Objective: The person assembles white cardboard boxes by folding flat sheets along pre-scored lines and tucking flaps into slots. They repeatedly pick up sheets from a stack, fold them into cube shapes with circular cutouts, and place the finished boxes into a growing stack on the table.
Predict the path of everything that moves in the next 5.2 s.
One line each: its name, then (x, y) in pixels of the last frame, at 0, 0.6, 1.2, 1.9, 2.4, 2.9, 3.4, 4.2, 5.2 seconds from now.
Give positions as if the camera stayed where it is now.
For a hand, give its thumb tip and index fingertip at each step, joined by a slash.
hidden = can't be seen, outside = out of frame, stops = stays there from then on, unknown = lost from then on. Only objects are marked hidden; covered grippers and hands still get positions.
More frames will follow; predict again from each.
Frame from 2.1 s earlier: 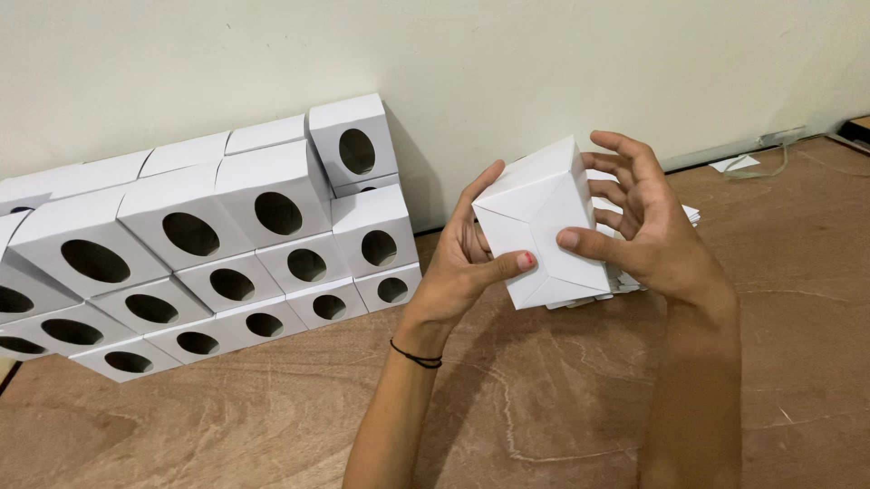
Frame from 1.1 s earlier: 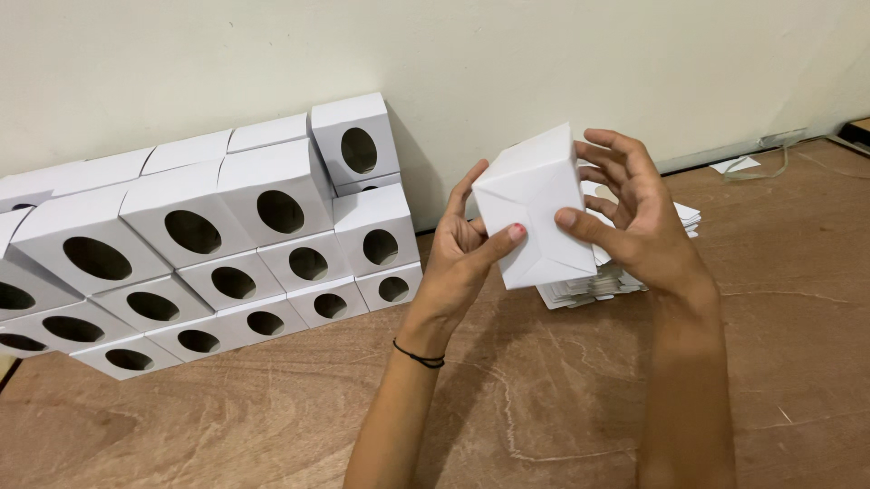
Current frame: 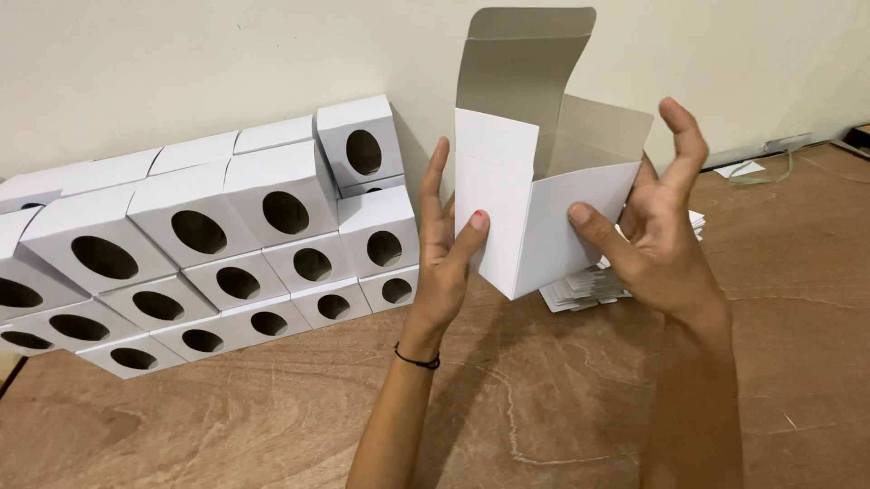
white cardboard box with oval cutout: (536, 197) (547, 205) (531, 210) (555, 233) (534, 228) (535, 224) (549, 203) (560, 217) (554, 255)
left hand: (484, 219)/(443, 151) (541, 256)/(516, 200) (515, 247)/(521, 209) (537, 231)/(540, 217) (507, 228)/(505, 250) (511, 227)/(496, 253) (564, 264)/(507, 171) (567, 282)/(532, 197) (550, 320)/(537, 244)
right hand: (579, 214)/(665, 110) (612, 186)/(603, 206) (547, 204)/(545, 188) (552, 220)/(545, 225) (552, 222)/(555, 230) (551, 225)/(563, 242) (570, 200)/(578, 185) (588, 199)/(582, 178) (596, 207)/(605, 194)

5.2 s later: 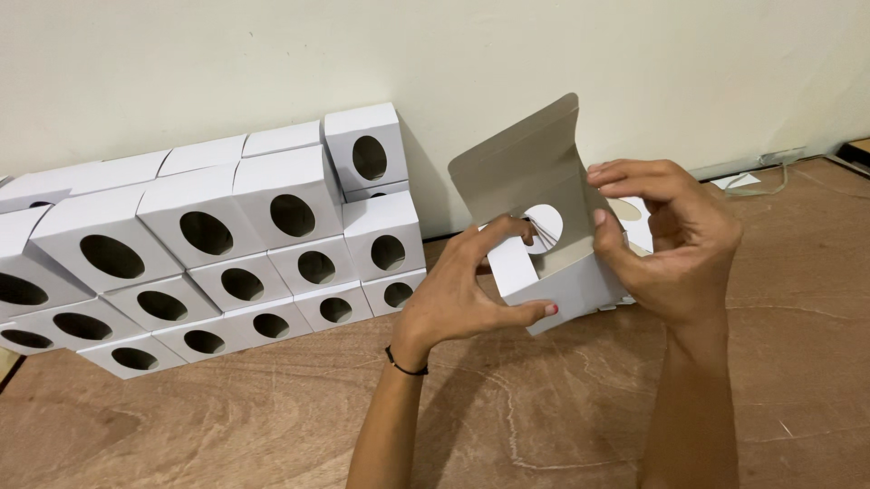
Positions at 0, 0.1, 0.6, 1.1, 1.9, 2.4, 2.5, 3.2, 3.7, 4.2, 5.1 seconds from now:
white cardboard box with oval cutout: (557, 258) (557, 256) (547, 242) (515, 277) (529, 228) (537, 240) (535, 242) (524, 224) (515, 199) (519, 199) (584, 213)
left hand: (553, 321)/(540, 248) (553, 312)/(536, 251) (542, 303)/(521, 193) (477, 292)/(489, 216) (524, 240)/(518, 250) (516, 239)/(526, 246) (519, 240)/(515, 262) (522, 297)/(488, 182) (539, 266)/(454, 173) (553, 264)/(442, 183) (552, 327)/(524, 222)
right hand: (598, 212)/(608, 199) (598, 209)/(610, 198) (593, 215)/(591, 173) (610, 249)/(559, 222) (544, 231)/(546, 244) (554, 229)/(537, 216) (561, 226)/(537, 224) (554, 277)/(515, 243) (571, 232)/(575, 190) (583, 231)/(569, 170) (617, 203)/(625, 155)

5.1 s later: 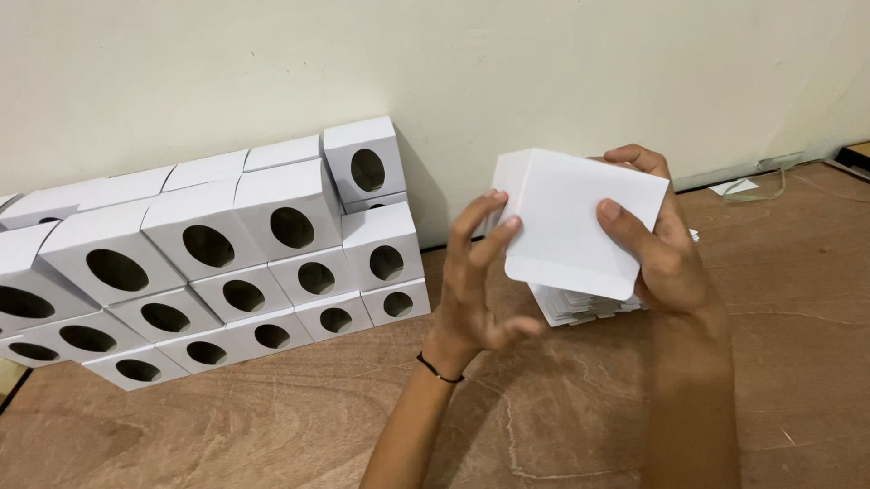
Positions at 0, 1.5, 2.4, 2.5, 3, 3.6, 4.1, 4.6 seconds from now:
white cardboard box with oval cutout: (574, 224) (526, 260) (528, 238) (516, 241) (533, 261) (528, 263) (528, 248) (533, 262)
left hand: (543, 336)/(514, 233) (473, 236)/(493, 222) (469, 242)/(487, 207) (460, 229)/(479, 212) (533, 290)/(515, 234) (502, 257)/(507, 227) (506, 242)/(509, 243) (543, 284)/(484, 196)
right hand: (607, 213)/(614, 166) (568, 240)/(551, 228) (586, 213)/(593, 149) (541, 260)/(536, 180) (562, 259)/(542, 239) (553, 250)/(530, 228) (524, 245)/(529, 244) (560, 222)/(549, 212)

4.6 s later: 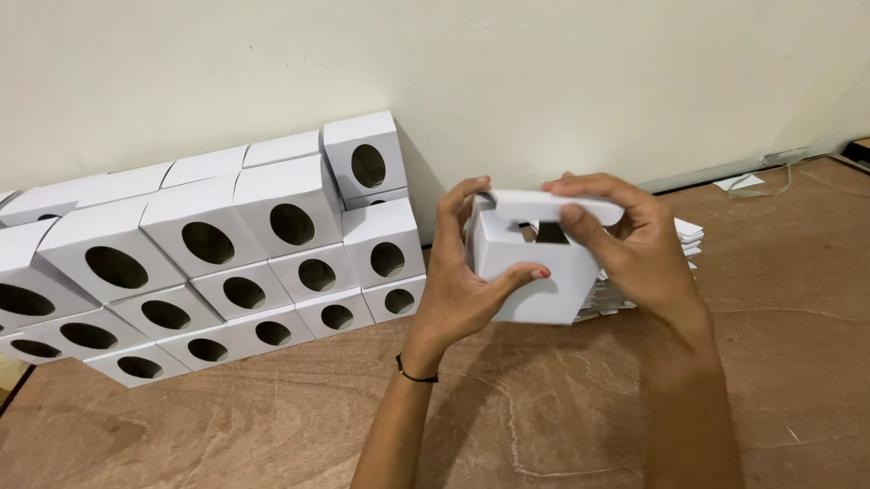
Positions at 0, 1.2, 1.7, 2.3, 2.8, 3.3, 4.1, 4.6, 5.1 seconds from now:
white cardboard box with oval cutout: (537, 258) (527, 271) (521, 264) (517, 253) (511, 240) (501, 260) (531, 220) (528, 238) (497, 197)
left hand: (546, 280)/(486, 191) (516, 259)/(509, 207) (517, 260)/(505, 208) (518, 260)/(503, 234) (490, 248)/(466, 223) (465, 237)/(468, 213) (574, 307)/(515, 186) (511, 281)/(476, 197) (426, 219)/(424, 185)
right hand: (564, 217)/(553, 207) (559, 237)/(539, 225) (555, 238)/(538, 227) (552, 244)/(528, 232) (581, 218)/(583, 211) (573, 242)/(576, 260) (543, 207)/(545, 200) (570, 250)/(582, 166) (516, 227)/(582, 147)

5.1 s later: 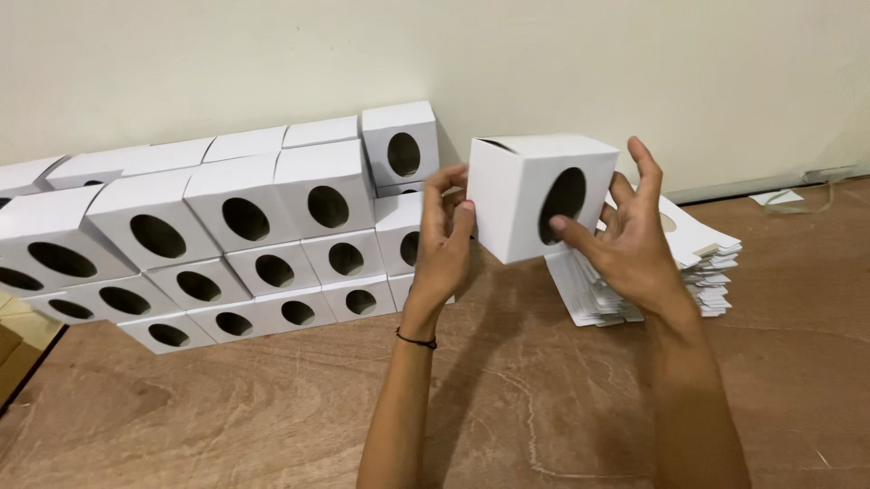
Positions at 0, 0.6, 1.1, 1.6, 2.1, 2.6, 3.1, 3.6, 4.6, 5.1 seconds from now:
white cardboard box with oval cutout: (538, 194) (434, 160) (414, 175) stops
white cardboard box blank: (676, 234) (676, 234) (676, 234) (676, 234) (644, 224) (629, 160) (573, 168) (574, 176) (598, 209) (620, 207)
left hand: (467, 211)/(467, 176) (405, 210)/(390, 186) (386, 212)/(375, 196) (393, 206)/(397, 196) (579, 274)/(586, 261) (586, 249)/(545, 211) (535, 268)/(545, 278) (514, 294)/(523, 294) (545, 310)/(528, 168) (484, 202)/(528, 225)
right hand: (560, 226)/(633, 148) (472, 195)/(481, 168) (446, 206)/(455, 172) (494, 213)/(502, 186) (599, 278)/(627, 245) (660, 199)/(644, 205) (551, 263)/(592, 187) (542, 283)/(585, 207) (539, 330)/(585, 225) (621, 241)/(642, 243)

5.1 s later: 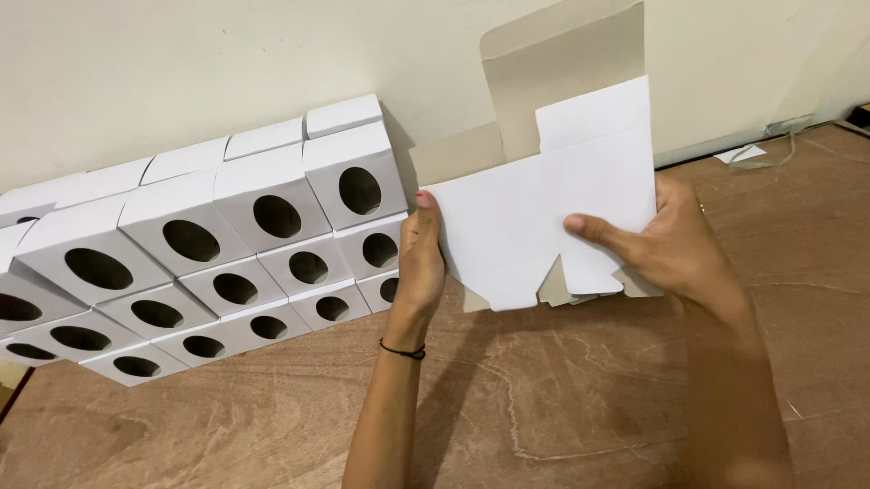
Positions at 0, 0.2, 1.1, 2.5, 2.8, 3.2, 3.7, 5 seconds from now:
white cardboard box blank: (544, 197) (545, 198) (516, 235) (586, 173) (608, 175) (554, 183) (540, 168) (532, 154)
left hand: (423, 201)/(475, 219) (429, 201)/(437, 245) (495, 209)/(529, 215) (551, 254)/(538, 180) (545, 240)/(503, 186) (561, 280)/(491, 210) (505, 220)/(474, 211) (482, 210)/(501, 269)
right hand: (566, 226)/(589, 224) (612, 184)/(651, 235) (550, 311)/(525, 222) (603, 213)/(619, 145) (649, 194)/(660, 169) (594, 188)/(597, 182) (557, 200)/(555, 206) (573, 218)/(566, 242)

